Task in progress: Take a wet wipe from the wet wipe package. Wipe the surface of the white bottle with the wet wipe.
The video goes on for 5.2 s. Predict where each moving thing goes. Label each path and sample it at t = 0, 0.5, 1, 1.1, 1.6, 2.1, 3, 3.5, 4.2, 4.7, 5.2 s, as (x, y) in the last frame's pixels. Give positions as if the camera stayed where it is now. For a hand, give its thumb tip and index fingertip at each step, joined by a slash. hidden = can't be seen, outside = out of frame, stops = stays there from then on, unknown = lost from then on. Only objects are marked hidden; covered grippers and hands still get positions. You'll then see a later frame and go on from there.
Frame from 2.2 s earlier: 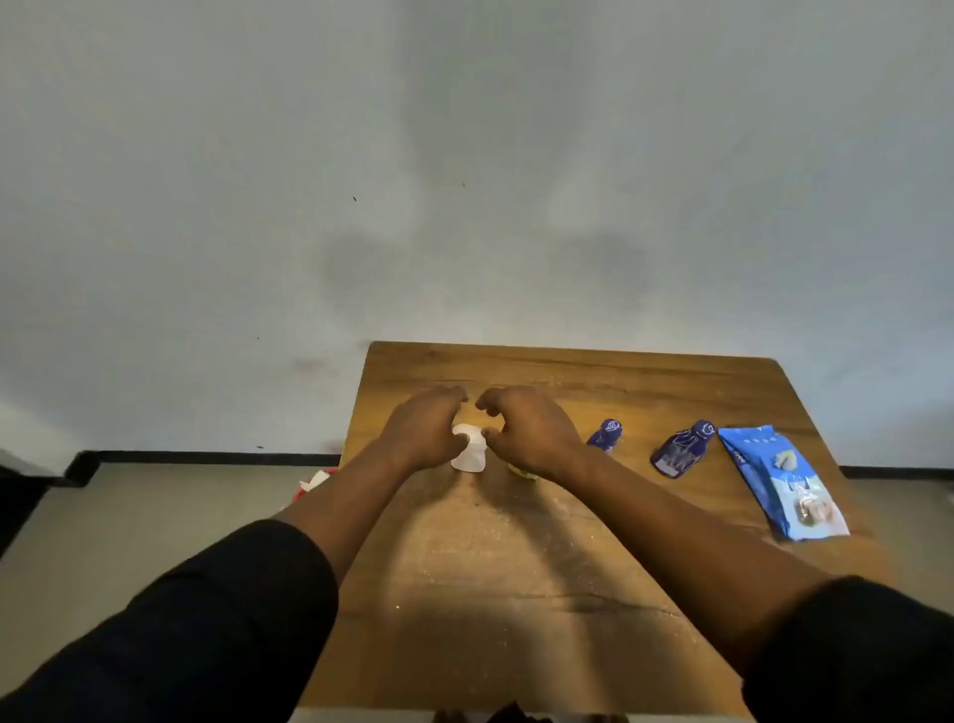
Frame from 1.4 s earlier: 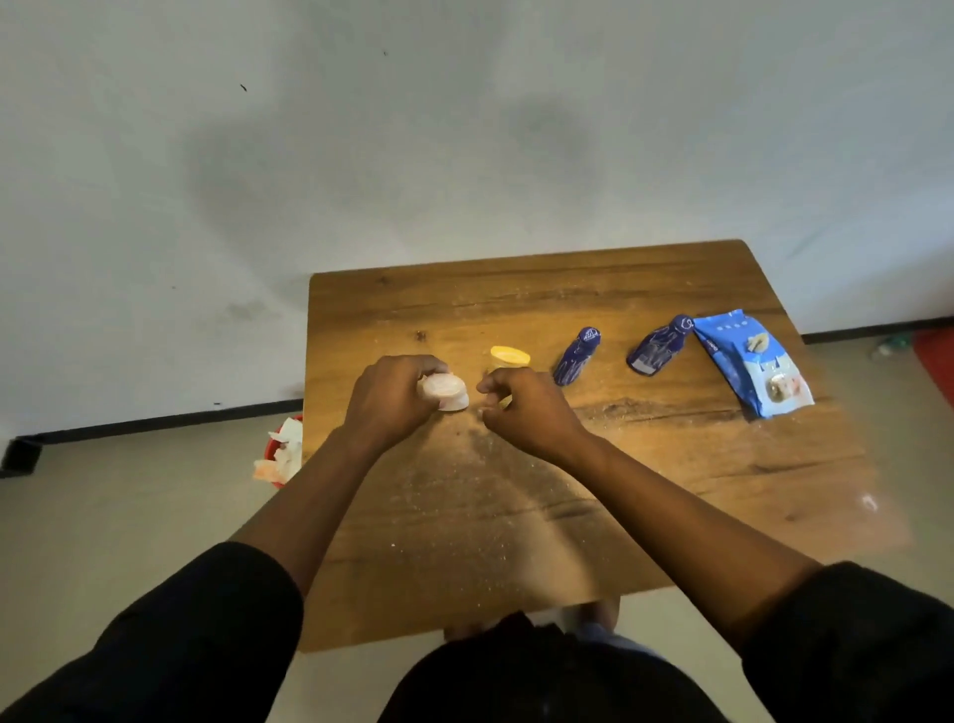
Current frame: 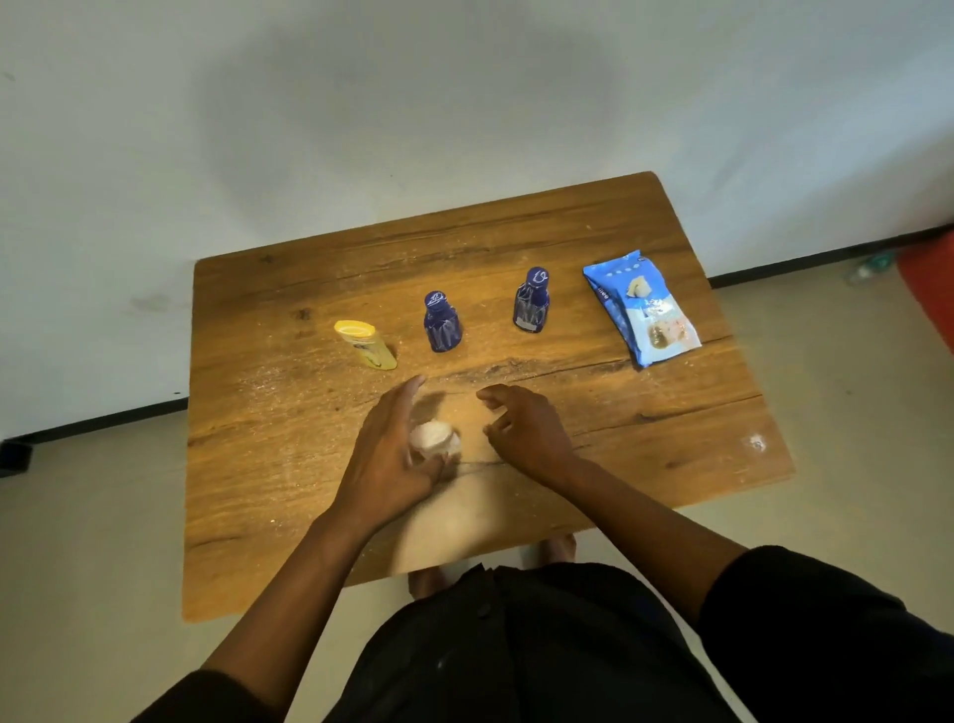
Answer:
white plastic bottle: (435, 441) (435, 441) (435, 441) (435, 441) (435, 441) (435, 441) (432, 441) (380, 425) (336, 396) (334, 396) (331, 410)
white wet wipe: hidden (646, 286) (642, 286) (645, 291) (645, 278) (522, 368) (480, 450) (461, 411) hidden hidden (295, 325)
left hand: (452, 446)/(425, 376) (614, 370)/(623, 318) (668, 349)/(638, 304) (667, 349)/(640, 303) (643, 347)/(634, 329) (494, 376)/(499, 370) (437, 466)/(431, 429) (365, 422)/(376, 381) (235, 377)/(354, 360) (253, 360)/(347, 343) (295, 368)/(341, 352)
right hand: (488, 430)/(481, 392) (656, 318)/(652, 299) (638, 299)/(639, 274) (642, 293)/(637, 283) (674, 262)/(666, 262) (549, 349)/(537, 341) (496, 451)/(503, 427) (479, 405)/(479, 382) (339, 472)/(311, 440) (334, 448)/(325, 438) (321, 351)/(303, 319)

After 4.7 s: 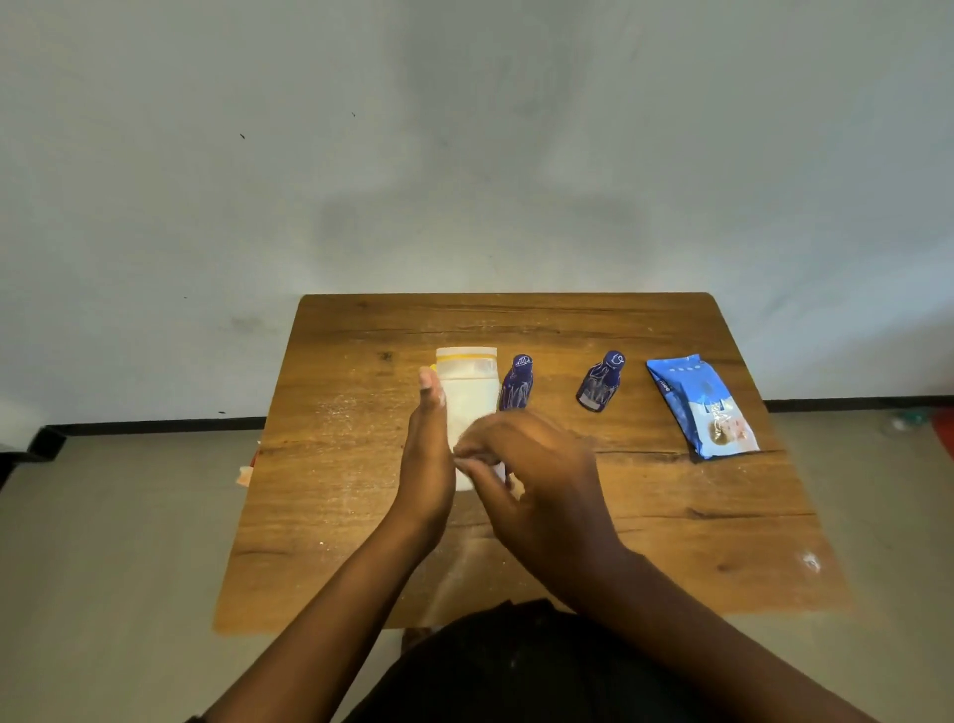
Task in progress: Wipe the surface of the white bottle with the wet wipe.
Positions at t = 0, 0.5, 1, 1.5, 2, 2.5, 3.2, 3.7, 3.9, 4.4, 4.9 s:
white plastic bottle: (471, 413) (473, 422) (479, 422) (481, 415) (481, 421) (471, 425) (454, 414) (441, 427) (446, 441) (449, 426) (444, 404)
white wet wipe: hidden (467, 345) (481, 341) (495, 344) (505, 335) (490, 338) (468, 375) (462, 385) (465, 376) (461, 423) (446, 417)
left hand: (430, 365)/(477, 374) (457, 380)/(484, 377) (445, 387)/(499, 404) (463, 394)/(495, 419) (458, 387)/(507, 373) (424, 370)/(508, 387) (418, 366)/(467, 372) (402, 368)/(494, 397) (410, 377)/(497, 434) (416, 369)/(486, 395) (423, 358)/(478, 394)
right hand: (468, 456)/(465, 445) (481, 370)/(477, 341) (496, 366)/(490, 336) (507, 370)/(505, 338) (525, 362)/(524, 326) (505, 372)/(501, 340) (495, 397)/(479, 376) (498, 406)/(480, 387) (506, 395)/(488, 378) (493, 447)/(474, 428) (485, 435)/(463, 417)

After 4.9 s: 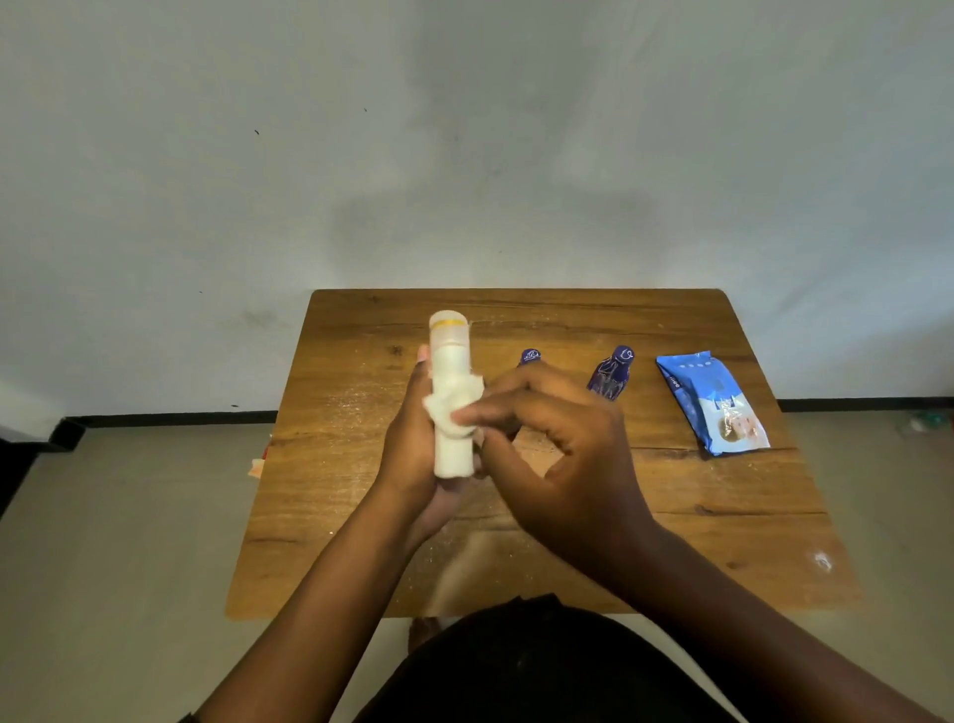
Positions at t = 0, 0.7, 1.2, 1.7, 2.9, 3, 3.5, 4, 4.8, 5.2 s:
white plastic bottle: (452, 394) (451, 422) (475, 423) (458, 411) (465, 430) (455, 417) (441, 428) (465, 424) (462, 410) (474, 414)
white wet wipe: (453, 405) (442, 431) (439, 456) (437, 468) (481, 355) (445, 425) (458, 353) (514, 359) (509, 419) (505, 367)
left hand: (432, 348)/(485, 384) (426, 350)/(518, 374) (437, 355)/(537, 366) (411, 346)/(515, 354) (413, 367)/(499, 364) (404, 356)/(500, 361) (394, 364)/(475, 369) (457, 390)/(502, 376) (502, 427)/(479, 351) (513, 437)/(490, 356)
right hand: (492, 424)/(470, 406) (474, 453)/(459, 436) (474, 469)/(459, 454) (472, 469)/(457, 455) (512, 387)/(493, 363) (488, 443)/(465, 421) (489, 389)/(474, 366) (543, 354)/(528, 328) (508, 424)/(504, 407) (526, 386)/(510, 358)

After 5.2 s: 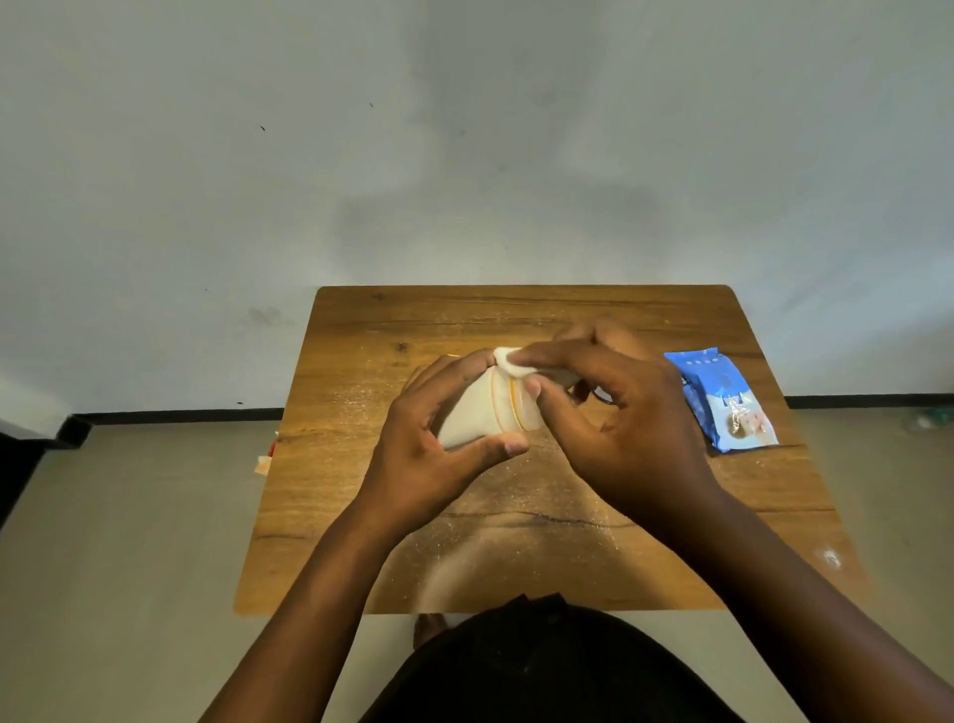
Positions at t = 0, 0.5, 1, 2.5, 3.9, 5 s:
white plastic bottle: (486, 410) (497, 419) (483, 410) (447, 385) (437, 406) (483, 428)
white wet wipe: (517, 362) (541, 378) (513, 420) (467, 428) (498, 369) (480, 330)
left hand: (525, 433)/(502, 351) (529, 448)/(514, 363) (513, 430)/(497, 369) (421, 362)/(459, 340) (394, 356)/(477, 340) (446, 371)/(530, 374)
right hand: (538, 382)/(522, 354) (540, 382)/(529, 360) (529, 424)/(511, 407) (506, 435)/(482, 419) (520, 385)/(519, 355) (505, 357)/(499, 336)

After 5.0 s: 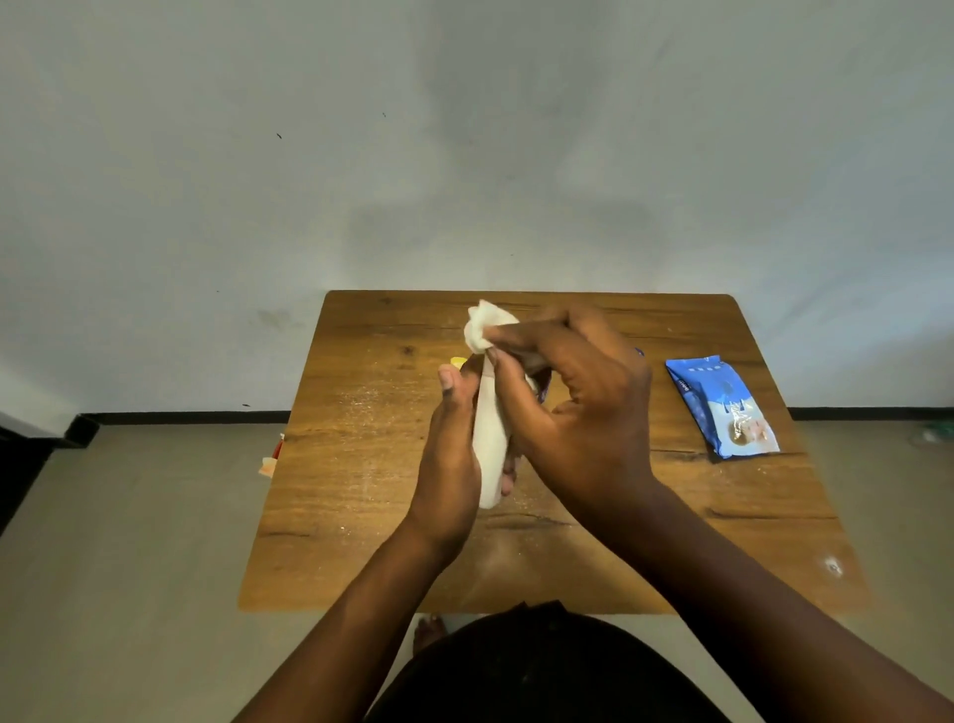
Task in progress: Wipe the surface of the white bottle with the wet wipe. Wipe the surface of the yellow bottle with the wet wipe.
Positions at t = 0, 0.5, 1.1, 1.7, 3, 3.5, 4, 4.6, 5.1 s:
white plastic bottle: (489, 420) (473, 404) (476, 406) (464, 412) (381, 401) (362, 418) (357, 388) (395, 414) (407, 422)
white wet wipe: (487, 326) (499, 348) (495, 348) (468, 337) (431, 438) (400, 420) (402, 438) (441, 425) (456, 439)
left hand: (454, 365)/(534, 369) (475, 367)/(490, 343) (441, 369)/(486, 360) (439, 375)/(483, 359) (369, 367)/(395, 369) (348, 387)/(370, 404) (367, 379)/(343, 363) (412, 427)/(397, 400) (421, 374)/(405, 341)
right hand: (511, 353)/(505, 333) (508, 374)/(509, 349) (515, 375)/(510, 354) (487, 363)/(484, 343) (455, 445)/(433, 436) (409, 436)/(400, 415) (417, 440)/(406, 426) (463, 430)/(459, 405) (475, 429)/(456, 427)

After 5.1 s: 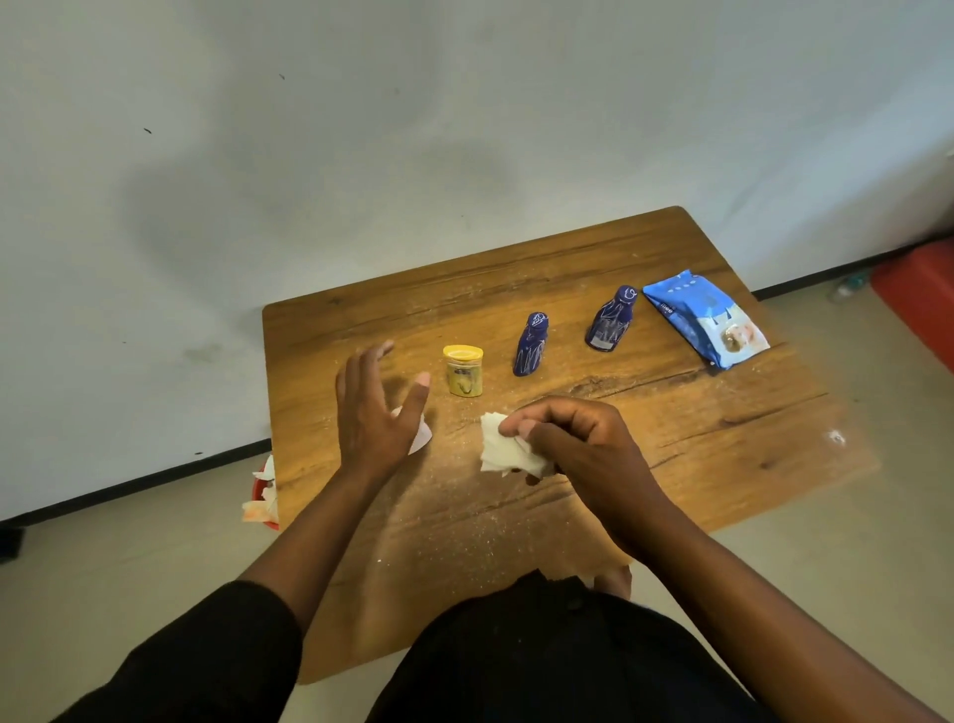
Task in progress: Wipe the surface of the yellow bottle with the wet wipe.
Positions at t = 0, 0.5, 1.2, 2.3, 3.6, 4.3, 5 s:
white wet wipe: (510, 446) (600, 420) (620, 362) (550, 390) (574, 480) (549, 405) (542, 409)
yellow lotion bottle: (464, 371) (471, 372) (518, 368) (570, 435) (544, 419) (544, 437) (512, 424)
left hand: (425, 378)/(392, 345) (459, 372)/(467, 347) (515, 340)/(479, 346) (477, 342)/(577, 342) (440, 316)/(563, 336) (446, 339)/(554, 352) (415, 338)/(524, 344)
right hand: (525, 428)/(506, 434) (613, 414)/(602, 384) (636, 359)/(629, 334) (586, 398)/(560, 378) (597, 497)/(577, 467) (569, 409)/(550, 391) (559, 417)/(541, 400)

